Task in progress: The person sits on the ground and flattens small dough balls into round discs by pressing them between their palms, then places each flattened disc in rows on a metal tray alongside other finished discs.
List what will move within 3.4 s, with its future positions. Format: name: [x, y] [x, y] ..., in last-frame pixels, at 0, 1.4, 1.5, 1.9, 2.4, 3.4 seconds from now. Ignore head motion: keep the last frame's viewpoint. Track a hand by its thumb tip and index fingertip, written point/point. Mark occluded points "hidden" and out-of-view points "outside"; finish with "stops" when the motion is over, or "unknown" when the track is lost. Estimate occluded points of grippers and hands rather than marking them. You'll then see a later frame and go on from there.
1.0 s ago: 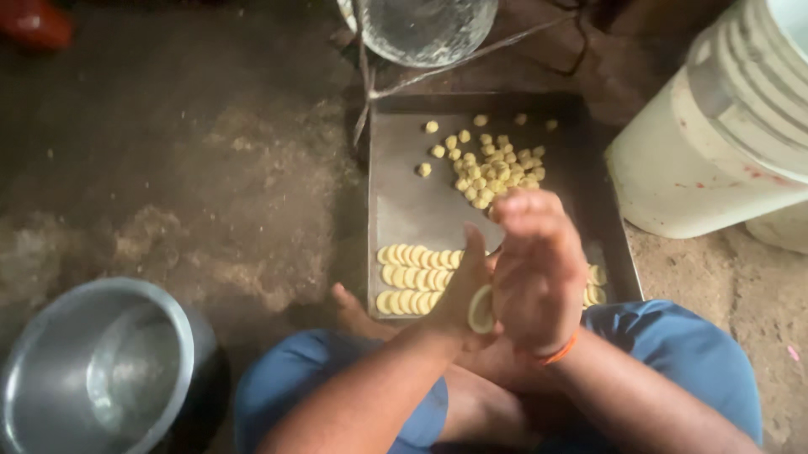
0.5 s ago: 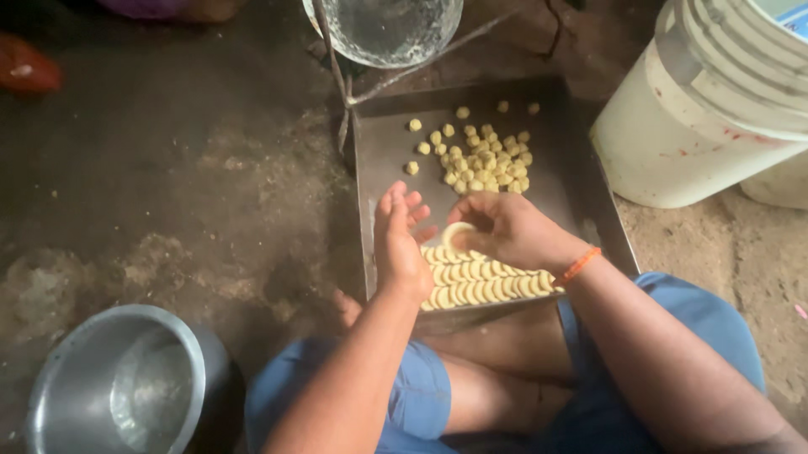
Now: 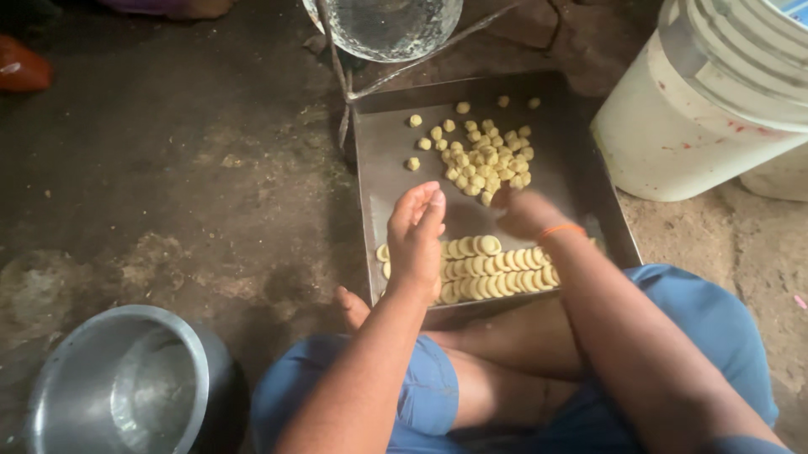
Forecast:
small pale yellow dough piece: hidden [448, 227] hidden hidden hidden [427, 245]
left hand: [437, 198]/[436, 187] [425, 186]/[457, 178] [443, 207]/[464, 182] [448, 245]/[489, 208] [441, 234]/[475, 196] [369, 200]/[424, 174]
right hand: [497, 212]/[498, 203] [448, 202]/[438, 185] [464, 188]/[434, 169] [524, 217]/[466, 140] [530, 234]/[515, 144] [436, 248]/[430, 214]

